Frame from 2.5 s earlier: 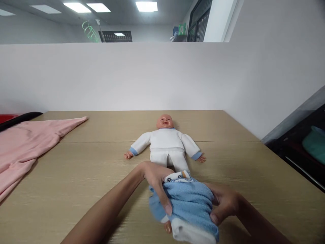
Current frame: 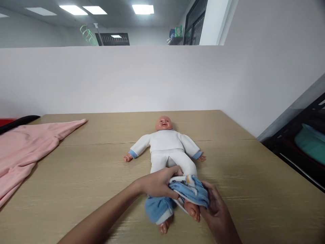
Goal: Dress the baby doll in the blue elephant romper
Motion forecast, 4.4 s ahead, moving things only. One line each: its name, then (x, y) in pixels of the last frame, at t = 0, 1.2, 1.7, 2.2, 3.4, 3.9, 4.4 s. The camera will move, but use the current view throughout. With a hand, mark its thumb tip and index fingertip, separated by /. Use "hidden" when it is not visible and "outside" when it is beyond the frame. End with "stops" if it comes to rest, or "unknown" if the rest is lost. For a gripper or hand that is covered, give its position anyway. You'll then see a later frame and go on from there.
blue elephant romper: (181, 196) (172, 182) (173, 179) (172, 173) (172, 179) (170, 176) (171, 175)
left hand: (179, 201)/(183, 183) (153, 166)/(152, 167) (154, 158)/(154, 158) (153, 154)/(151, 155) (147, 156)/(148, 158) (151, 149)/(152, 152) (150, 154)/(152, 157)
right hand: (197, 200)/(198, 184) (188, 164)/(185, 167) (187, 161)/(187, 162) (182, 151)/(182, 151) (189, 155)/(185, 155) (180, 149)/(182, 152) (183, 160)/(180, 155)

